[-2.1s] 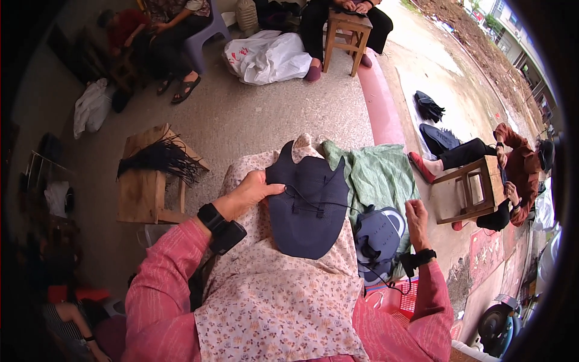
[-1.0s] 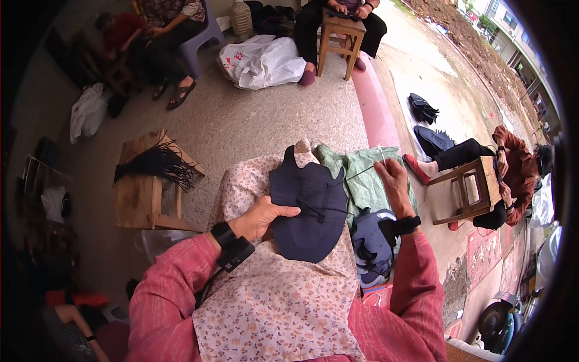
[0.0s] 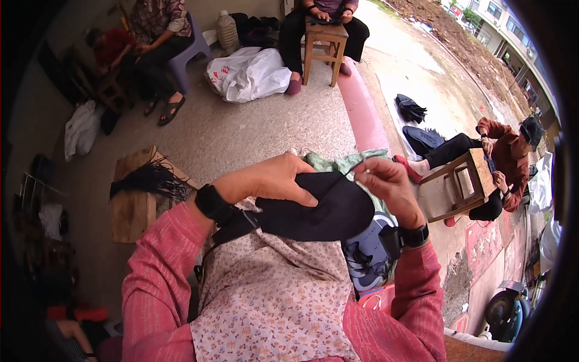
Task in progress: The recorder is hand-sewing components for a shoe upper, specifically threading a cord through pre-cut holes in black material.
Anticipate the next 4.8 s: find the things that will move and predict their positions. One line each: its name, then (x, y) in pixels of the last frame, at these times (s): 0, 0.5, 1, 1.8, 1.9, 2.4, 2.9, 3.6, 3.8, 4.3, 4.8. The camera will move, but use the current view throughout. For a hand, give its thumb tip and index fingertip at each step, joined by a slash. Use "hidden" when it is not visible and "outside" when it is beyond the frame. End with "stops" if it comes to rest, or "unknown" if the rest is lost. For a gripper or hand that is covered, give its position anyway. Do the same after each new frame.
dark navy shoe upper: (315, 208) (292, 205) stops
black cord: (333, 186) (285, 197) (292, 200) (292, 205) (294, 204) (288, 198) (286, 202) (288, 196) (288, 201) (290, 200) (292, 206)
silver threading needle: (356, 166) (295, 213) (300, 208) (301, 215) (299, 216) (289, 213) stops
left hand: (306, 211)/(314, 191) (282, 221)/(286, 214) (280, 200)/(283, 197) (288, 220)/(291, 204) (289, 220)/(293, 201) (292, 223)/(297, 206) (268, 195)/(278, 179) (270, 205)/(272, 205) (278, 203)/(282, 200) (277, 196)/(281, 189) (281, 205)/(289, 199)
right hand: (362, 175)/(357, 169) (310, 218)/(309, 214) (313, 215)/(312, 212) (314, 219)/(316, 219) (310, 219)/(313, 220) (304, 219)/(308, 218) (302, 219)/(304, 218) (299, 217)/(301, 215) stops

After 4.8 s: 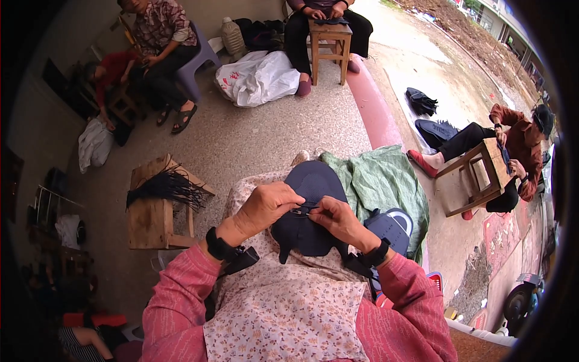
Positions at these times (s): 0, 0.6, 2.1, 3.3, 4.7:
dark navy shoe upper: (308, 208) (308, 208) (321, 206) (323, 214) (313, 224)
black cord: (306, 206) (303, 196) (319, 202) (317, 205) (312, 201)
silver threading needle: (302, 214) (301, 213) hidden (350, 192) (320, 189)
left hand: (295, 206)/(303, 200) (298, 219)/(297, 205) (298, 213)/(306, 201) (306, 222)/(298, 215) (306, 207)/(302, 210)
right hand: (313, 217)/(316, 215) (314, 217)/(317, 216) (321, 169)/(324, 160) (351, 191)/(347, 200) (322, 199)/(319, 194)

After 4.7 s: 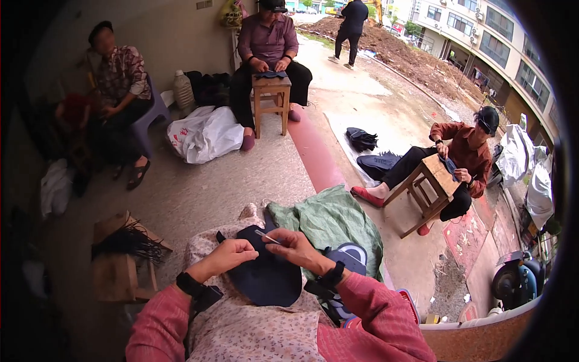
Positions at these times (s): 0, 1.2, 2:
black cord: (261, 248) (264, 256) (264, 260)
left hand: (256, 254)/(253, 257) (250, 257)/(246, 261) (235, 244)/(233, 231)
right hand: (269, 246)/(267, 241) (289, 242)/(288, 237) (287, 241)/(286, 244)

